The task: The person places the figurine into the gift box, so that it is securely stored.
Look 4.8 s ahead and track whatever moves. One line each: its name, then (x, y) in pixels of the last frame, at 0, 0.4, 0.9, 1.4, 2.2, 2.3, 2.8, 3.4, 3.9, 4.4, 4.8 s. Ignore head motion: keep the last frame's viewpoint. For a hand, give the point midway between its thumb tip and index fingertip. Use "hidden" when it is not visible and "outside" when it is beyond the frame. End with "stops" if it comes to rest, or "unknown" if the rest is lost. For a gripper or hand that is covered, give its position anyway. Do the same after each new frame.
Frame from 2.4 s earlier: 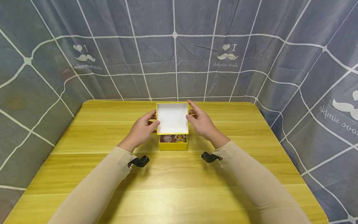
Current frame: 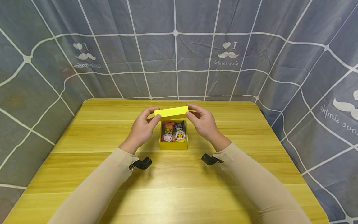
yellow gift box lid: (171, 113) (171, 113) (172, 111) (172, 111) (172, 117) (172, 117) (173, 122) (173, 125) (174, 127) (174, 127) (174, 130)
left hand: (158, 112) (158, 113) (159, 116) (160, 114) (159, 117) (159, 118) (160, 122) (161, 125) unknown
right hand: (184, 110) (184, 110) (183, 111) (184, 114) (183, 117) (183, 118) (182, 122) (182, 125) (182, 127) stops

